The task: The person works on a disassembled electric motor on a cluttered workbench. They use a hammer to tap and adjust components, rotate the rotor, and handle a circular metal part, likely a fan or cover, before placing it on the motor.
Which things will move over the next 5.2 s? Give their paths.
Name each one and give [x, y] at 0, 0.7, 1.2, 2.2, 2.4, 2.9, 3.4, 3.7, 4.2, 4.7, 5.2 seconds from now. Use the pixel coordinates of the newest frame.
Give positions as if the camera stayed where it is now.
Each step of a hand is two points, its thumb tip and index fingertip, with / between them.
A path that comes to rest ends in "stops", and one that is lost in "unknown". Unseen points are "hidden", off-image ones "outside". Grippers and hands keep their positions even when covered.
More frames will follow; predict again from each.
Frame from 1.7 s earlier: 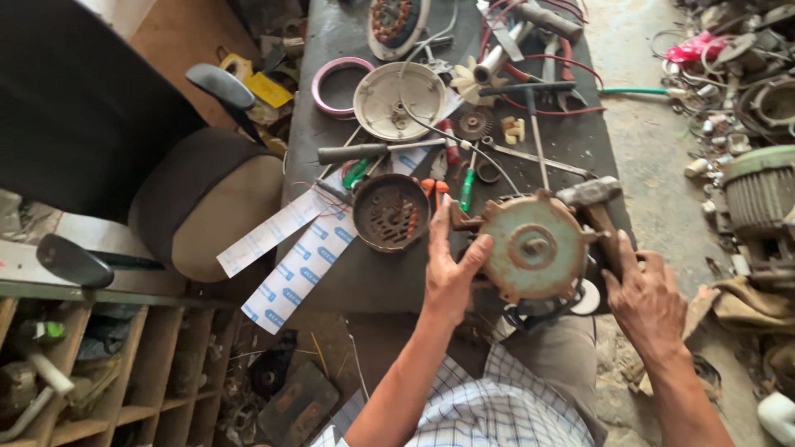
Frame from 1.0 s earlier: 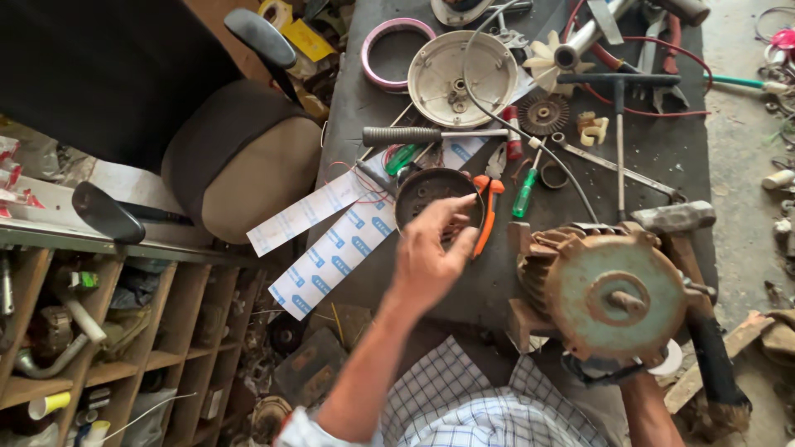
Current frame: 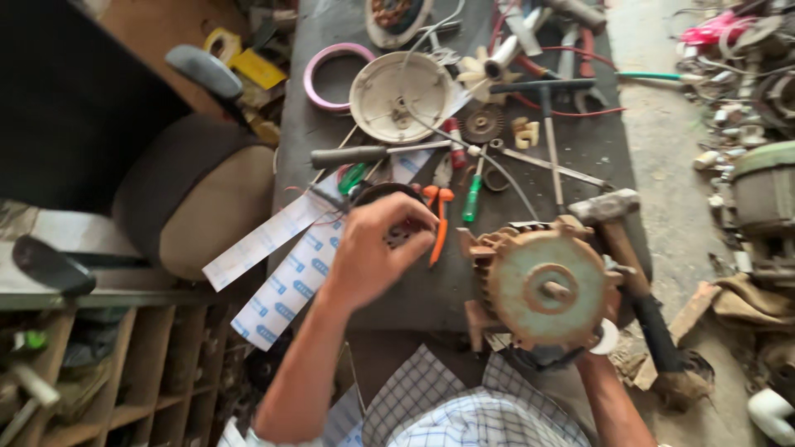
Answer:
left hand: [427, 244]/[427, 225] [511, 259]/[517, 223] [509, 263]/[506, 220] [513, 262]/[506, 220] [508, 261]/[508, 222] [507, 256]/[503, 215] [513, 261]/[517, 218] [514, 257]/[505, 204] [516, 255]/[519, 211] [514, 251]/[514, 206] [509, 251]/[508, 205]
right hand: [560, 287]/[574, 260] [579, 371]/[597, 341] [556, 375]/[557, 349] [561, 371]/[559, 348] [560, 368]/[562, 347] [561, 370]/[558, 349] [560, 370]/[557, 349] [561, 369]/[558, 347] [563, 369]/[560, 348] [560, 363]/[560, 343] [560, 363]/[560, 343]

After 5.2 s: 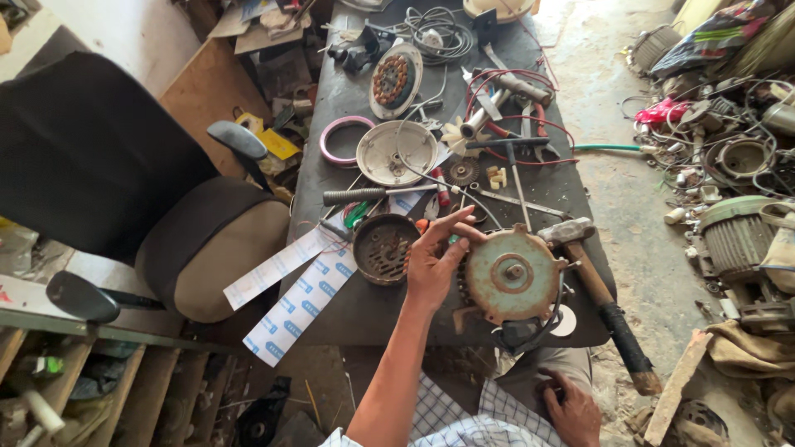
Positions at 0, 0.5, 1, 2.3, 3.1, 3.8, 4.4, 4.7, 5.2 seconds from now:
dark round slotted metal fan cover: [386, 250] [386, 250] [386, 250] [348, 270] [335, 268] [331, 268] [334, 268] stops
left hand: [473, 245]/[469, 207] [461, 246]/[458, 208] [363, 267]/[318, 246] [315, 273]/[299, 260] [301, 271]/[293, 255] [298, 273]/[288, 256] [302, 275]/[292, 253] stops
right hand: [544, 387]/[542, 368] [545, 390]/[546, 374] [548, 386]/[554, 383] [545, 386]/[564, 395] [385, 296]/[376, 276] [385, 248]/[390, 237] [375, 266]/[377, 263] [400, 338]/[398, 329] [417, 391]/[406, 384]

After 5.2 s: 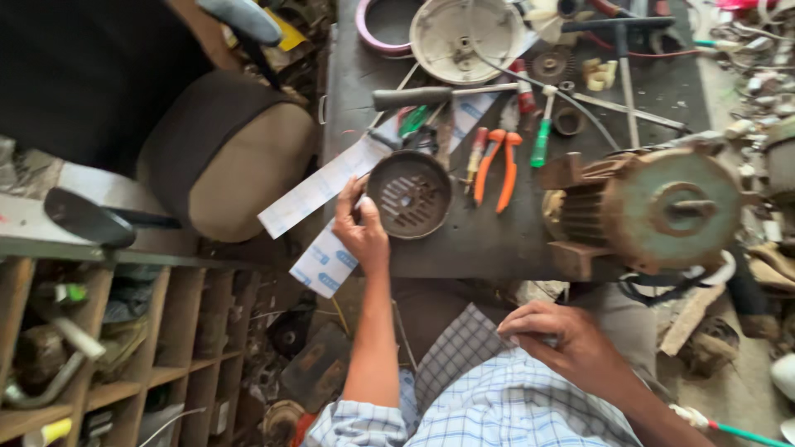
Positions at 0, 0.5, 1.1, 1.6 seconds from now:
right hand: [516, 339]/[503, 332] [766, 318]/[772, 305] [736, 288]/[741, 268] [725, 282]/[733, 265]

